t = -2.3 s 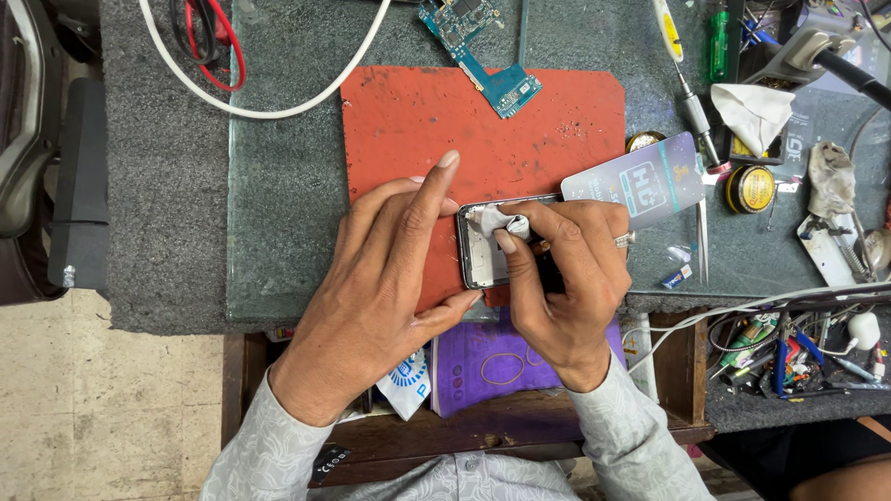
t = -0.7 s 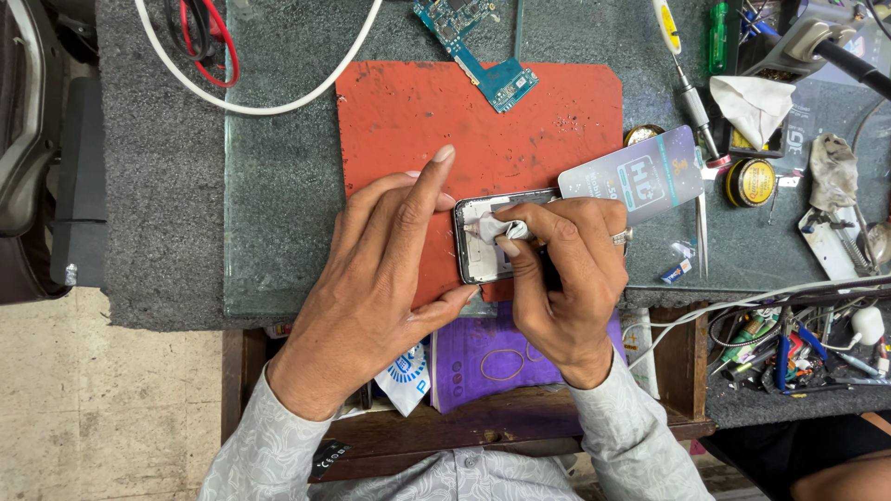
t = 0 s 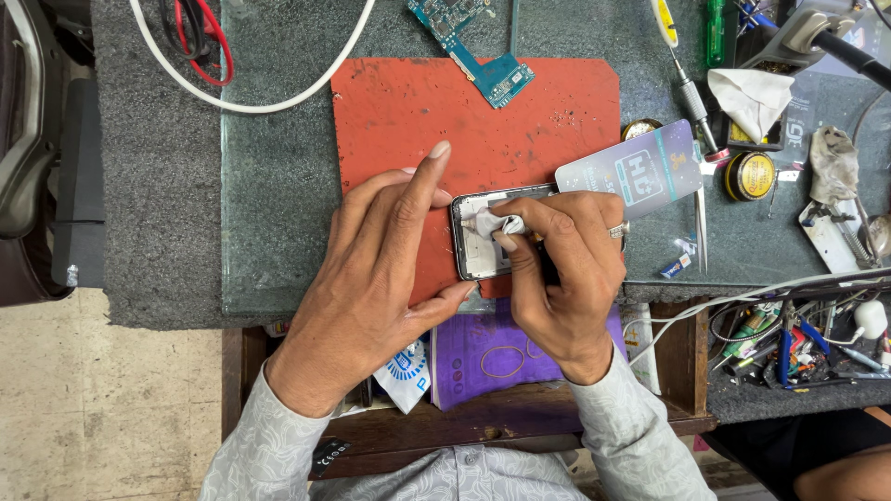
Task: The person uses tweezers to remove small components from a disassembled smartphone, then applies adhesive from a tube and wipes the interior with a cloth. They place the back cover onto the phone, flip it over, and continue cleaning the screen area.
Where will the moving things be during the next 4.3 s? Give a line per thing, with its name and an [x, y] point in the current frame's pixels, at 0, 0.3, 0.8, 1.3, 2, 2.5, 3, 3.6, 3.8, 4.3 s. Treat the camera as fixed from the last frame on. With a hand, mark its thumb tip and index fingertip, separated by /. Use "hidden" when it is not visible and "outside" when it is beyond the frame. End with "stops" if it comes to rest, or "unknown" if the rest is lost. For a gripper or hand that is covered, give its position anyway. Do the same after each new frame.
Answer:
small crumpled white cloth: [496, 224] [497, 225] [498, 230] [497, 231] [495, 235] [496, 241] [496, 242] [493, 247] stops
right hand: [500, 226]/[507, 208] [500, 229]/[506, 211] [502, 230]/[506, 213] [505, 233]/[505, 219] [502, 234]/[504, 221] [503, 237]/[503, 224] [502, 240]/[502, 224] [500, 246]/[500, 233] stops

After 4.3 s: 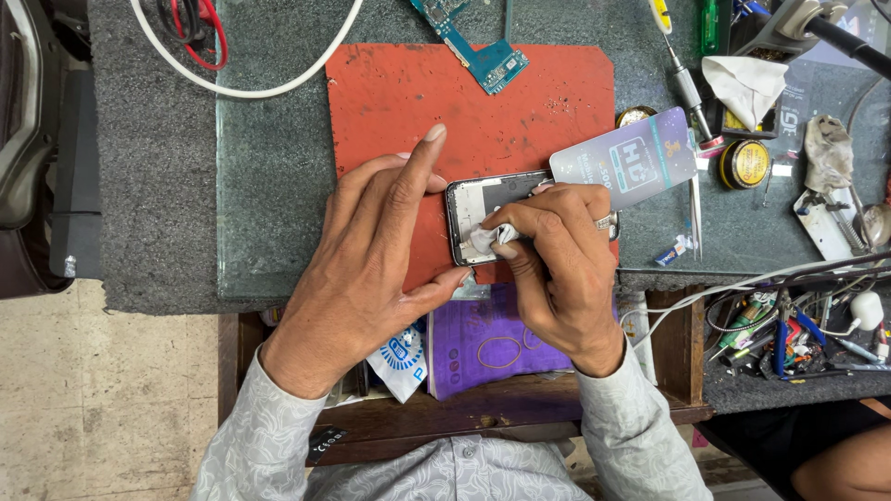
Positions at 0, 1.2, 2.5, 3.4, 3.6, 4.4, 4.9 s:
small crumpled white cloth: [491, 238] [498, 246] [500, 250] [518, 235] [515, 226] [497, 229] [512, 227]
right hand: [499, 237]/[498, 221] [501, 247]/[504, 231] [504, 247]/[505, 234] [524, 233]/[520, 214] [515, 231]/[514, 202] [497, 234]/[500, 209] [510, 229]/[514, 206]

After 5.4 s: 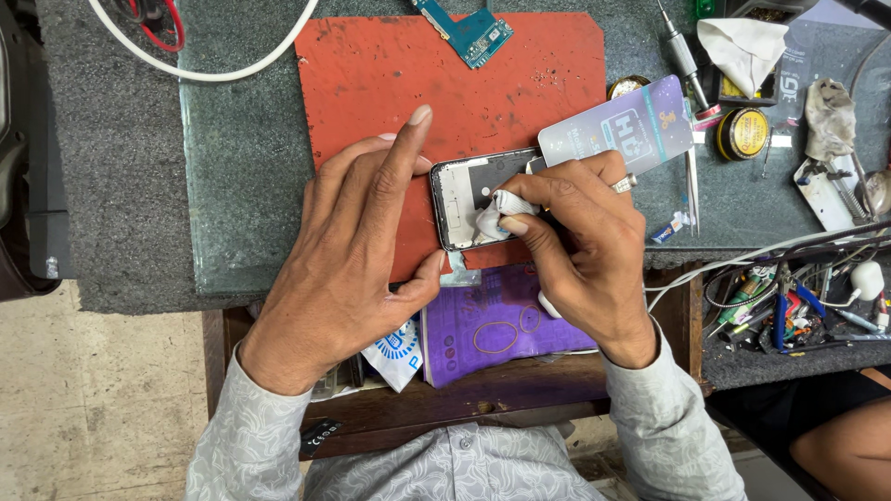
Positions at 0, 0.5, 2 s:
small crumpled white cloth: [503, 213] [503, 215] [531, 213]
right hand: [504, 214]/[507, 190] [504, 216]/[508, 192] [535, 216]/[535, 194]

